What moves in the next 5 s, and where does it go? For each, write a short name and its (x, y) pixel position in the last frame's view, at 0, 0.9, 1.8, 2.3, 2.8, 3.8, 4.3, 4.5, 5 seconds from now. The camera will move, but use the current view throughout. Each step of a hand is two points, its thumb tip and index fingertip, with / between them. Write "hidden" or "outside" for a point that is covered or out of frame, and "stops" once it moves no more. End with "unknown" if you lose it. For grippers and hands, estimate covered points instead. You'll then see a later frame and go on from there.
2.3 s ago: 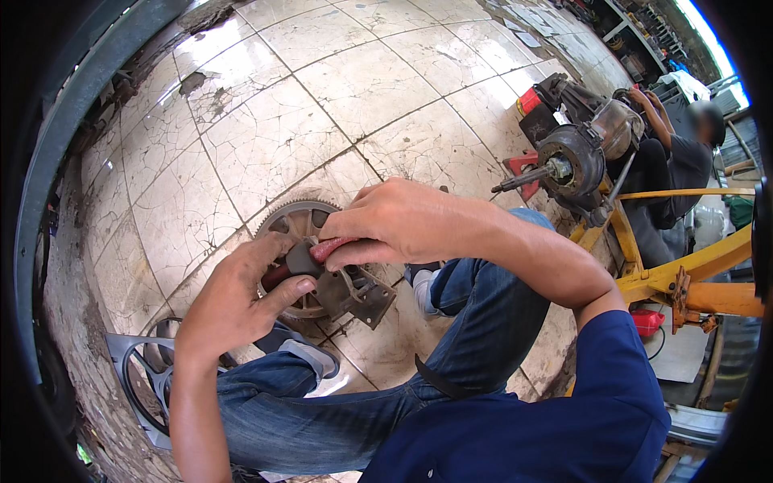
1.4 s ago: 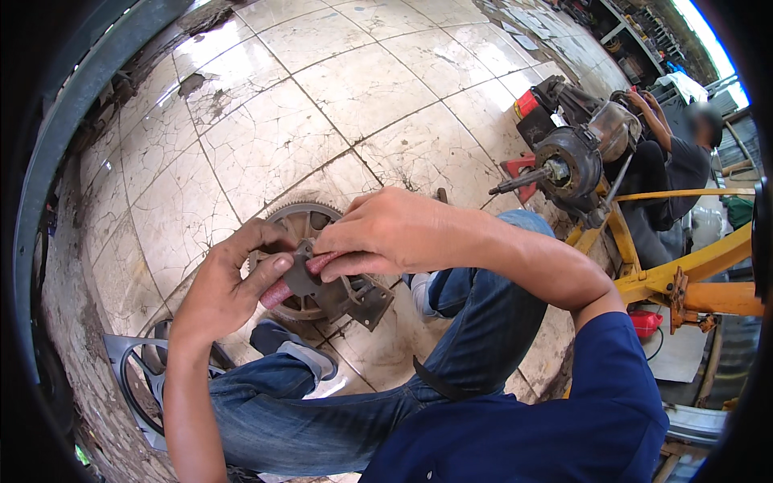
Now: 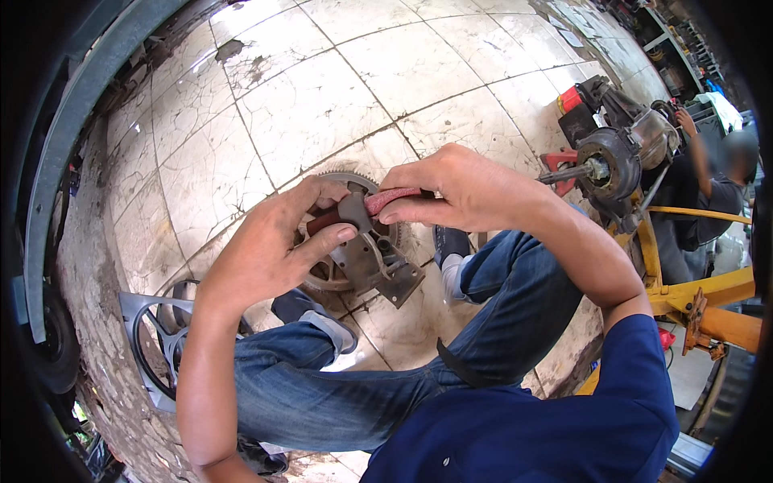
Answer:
dark metal sleeve: (355, 211) (345, 223) (349, 215) (351, 218) (352, 211) (363, 206) (389, 191) (379, 193) (373, 187)
rolled red sandpaper: (367, 206) (364, 217) (361, 211) (368, 211) (368, 207) (391, 199) (405, 190) (400, 192) (394, 182)
left hand: (351, 247)/(336, 194) (346, 242)/(336, 226) (354, 237)/(343, 190) (349, 227)/(342, 181) (355, 241)/(344, 187) (369, 230)/(350, 181) (404, 212)/(384, 168) (386, 233)/(374, 178) (380, 214)/(366, 172)
right hand: (388, 224)/(377, 201) (384, 227)/(370, 207) (385, 225)/(374, 206) (385, 229)/(382, 210) (384, 226)/(384, 208) (405, 213)/(394, 197) (426, 206)/(417, 185) (436, 205)/(424, 179) (423, 193)/(414, 178)

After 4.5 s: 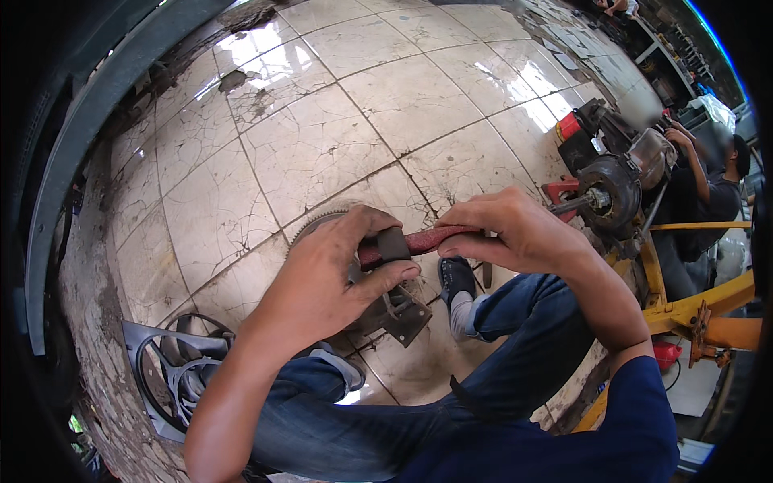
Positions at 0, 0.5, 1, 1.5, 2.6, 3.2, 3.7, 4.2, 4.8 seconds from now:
dark metal sleeve: (393, 244) (387, 239) (384, 246) (387, 258) (391, 248) (396, 260) (398, 257) (398, 254) (385, 259)
left hand: (401, 283)/(387, 228) (395, 267)/(379, 224) (390, 289)/(375, 248) (384, 286)/(374, 231) (400, 283)/(387, 226) (393, 286)/(382, 234) (398, 281)/(388, 236) (406, 298)/(384, 239) (387, 290)/(373, 241)
right hand: (448, 255)/(436, 229) (437, 247)/(427, 229) (430, 262)/(414, 245) (426, 264)/(411, 248) (435, 257)/(423, 239) (434, 268)/(423, 247) (435, 264)/(425, 243) (430, 269)/(423, 254) (429, 268)/(412, 250)

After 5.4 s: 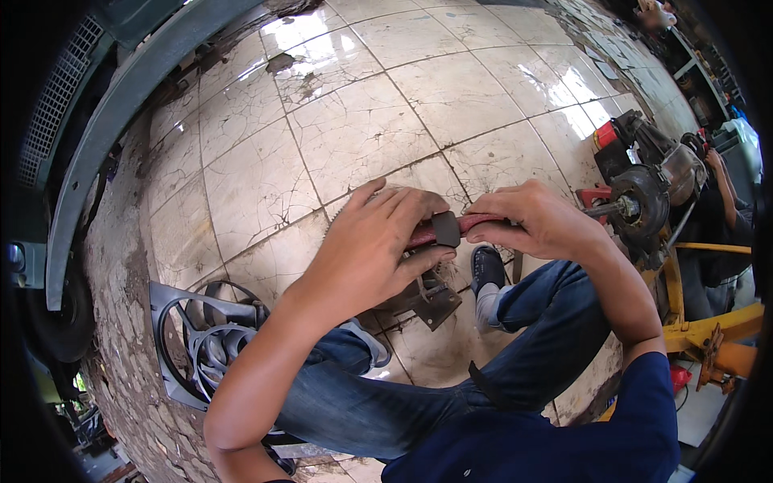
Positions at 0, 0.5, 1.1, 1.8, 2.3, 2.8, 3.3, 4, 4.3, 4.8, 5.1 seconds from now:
dark metal sleeve: (446, 229) (431, 225) (432, 214) (440, 224) (448, 220) (453, 215) (461, 203) (469, 223) (469, 215) stops
rolled red sandpaper: (459, 226) (446, 222) (456, 207) (451, 221) (458, 218) (462, 214) (461, 204) (466, 225) (466, 215) stops
left hand: (443, 254)/(438, 203) (438, 254)/(429, 202) (429, 236)/(437, 189) (433, 245)/(427, 195) (435, 254)/(440, 196) (433, 243)/(433, 196) (436, 221)/(428, 204) (442, 248)/(440, 213) (439, 237)/(435, 211) (435, 245)/(434, 214) (440, 234)/(441, 198)
right hand: (476, 244)/(469, 223) (478, 236)/(471, 212) (477, 212)/(467, 215) (472, 237)/(467, 221) (481, 234)/(472, 208) (486, 229)/(474, 207) (472, 236)/(461, 176) (475, 251)/(463, 199) (474, 244)/(462, 191) stops

